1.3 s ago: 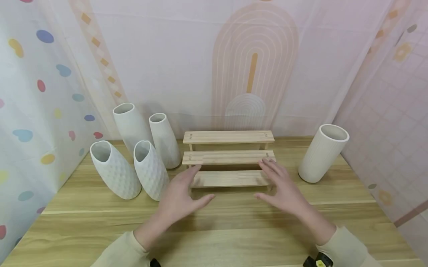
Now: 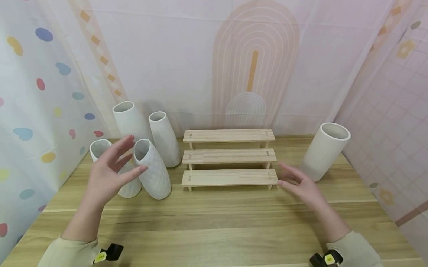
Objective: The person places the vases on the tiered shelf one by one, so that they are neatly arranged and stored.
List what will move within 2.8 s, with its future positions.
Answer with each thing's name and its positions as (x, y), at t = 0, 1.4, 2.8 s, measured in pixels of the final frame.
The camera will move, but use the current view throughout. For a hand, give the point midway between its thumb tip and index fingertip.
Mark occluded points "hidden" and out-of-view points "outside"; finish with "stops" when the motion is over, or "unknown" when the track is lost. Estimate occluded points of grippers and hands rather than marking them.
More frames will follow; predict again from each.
white textured vase with heart-shaped mouth: (152, 170) (152, 170) (229, 160)
left hand: (130, 153) (135, 152) (220, 139)

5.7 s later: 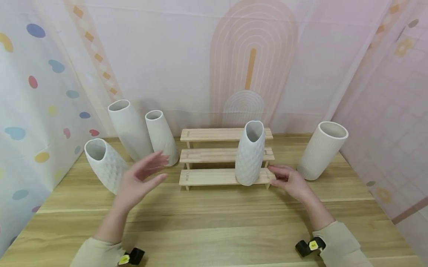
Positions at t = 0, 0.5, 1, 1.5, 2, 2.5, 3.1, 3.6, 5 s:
white textured vase with heart-shaped mouth: (109, 167) (109, 167) (109, 167) (112, 168) (112, 168) (116, 169) (144, 160) (183, 161) (206, 154)
left hand: (155, 165) (96, 173) (63, 165) (90, 158) (96, 157) (100, 156) (126, 145) (171, 146) (196, 139)

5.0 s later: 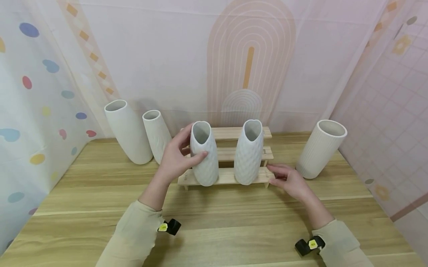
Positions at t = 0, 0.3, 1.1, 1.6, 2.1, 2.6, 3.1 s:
left hand: (195, 139) (194, 140) (151, 113) (148, 111) (148, 115) stops

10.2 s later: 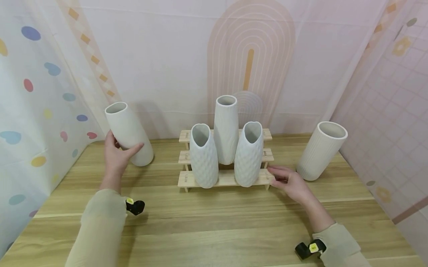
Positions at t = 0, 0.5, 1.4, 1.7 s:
tall smooth white vase: (130, 134) (129, 134) (130, 105) hidden
left hand: (124, 134) (123, 133) (127, 108) unknown

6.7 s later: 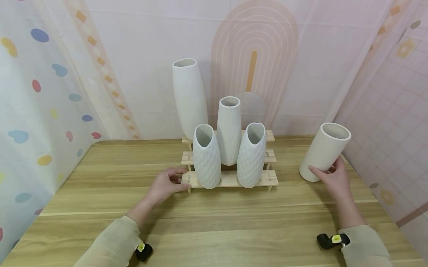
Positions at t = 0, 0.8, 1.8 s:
cream cylindrical vase: (324, 153) (310, 125) hidden
right hand: (308, 158) (290, 133) unknown

